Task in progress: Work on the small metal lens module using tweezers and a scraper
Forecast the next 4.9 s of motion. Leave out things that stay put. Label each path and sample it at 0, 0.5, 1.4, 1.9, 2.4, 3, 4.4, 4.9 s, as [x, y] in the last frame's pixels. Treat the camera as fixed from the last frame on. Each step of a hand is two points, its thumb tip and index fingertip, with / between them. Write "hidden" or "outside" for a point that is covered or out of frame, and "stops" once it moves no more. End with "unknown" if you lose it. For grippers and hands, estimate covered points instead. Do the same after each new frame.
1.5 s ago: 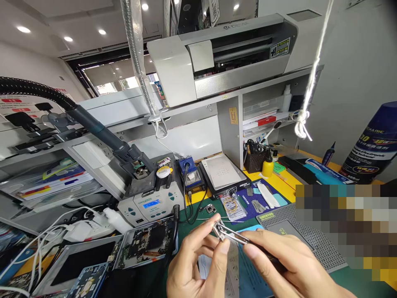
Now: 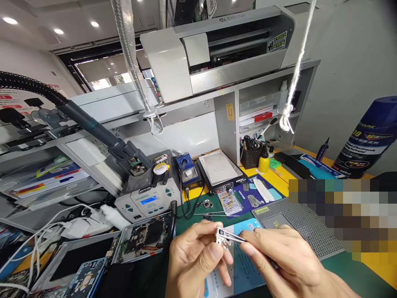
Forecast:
small metal camera lens module: [223, 238] [219, 243] [217, 233] [220, 232] [216, 236] [212, 235] [232, 234] [231, 235]
left hand: [217, 246]/[221, 230] [209, 240]/[221, 235] [226, 238]/[219, 218] [226, 238]/[223, 224] [224, 245]/[226, 233] [211, 242]/[224, 237] [239, 241]/[243, 239] [238, 244]/[245, 248]
right hand: [250, 246]/[250, 267] [247, 248]/[248, 272] [245, 242]/[242, 261] [248, 244]/[243, 263] [248, 247]/[243, 266] [244, 251]/[241, 272] [241, 242]/[238, 252] [242, 248]/[244, 265]

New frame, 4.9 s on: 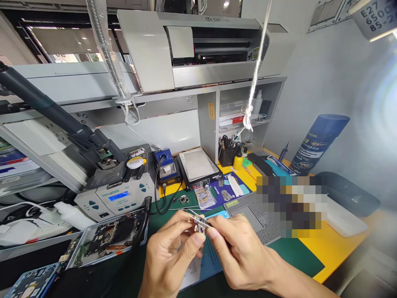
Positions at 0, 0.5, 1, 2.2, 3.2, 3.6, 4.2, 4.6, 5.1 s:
small metal camera lens module: [200, 224] [193, 221] [162, 219] [170, 243] [171, 207] [172, 212] [175, 205] [170, 206] [176, 175]
metal tweezers: [210, 226] [214, 209] [237, 198] hidden [243, 214] stops
left hand: [204, 232]/[211, 235] [193, 225]/[201, 227] [159, 217]/[170, 226] [164, 234]/[182, 231] [172, 210]/[175, 203] [172, 211]/[174, 202] [177, 207]/[180, 220] [173, 208]/[176, 216] [181, 184]/[183, 190]
right hand: [209, 235]/[209, 251] [212, 216]/[206, 223] [230, 199]/[232, 194] [172, 242]/[176, 242] [174, 206]/[175, 216] [175, 202]/[177, 212] [180, 196]/[179, 201] [181, 194]/[180, 196] [179, 195]/[179, 195]

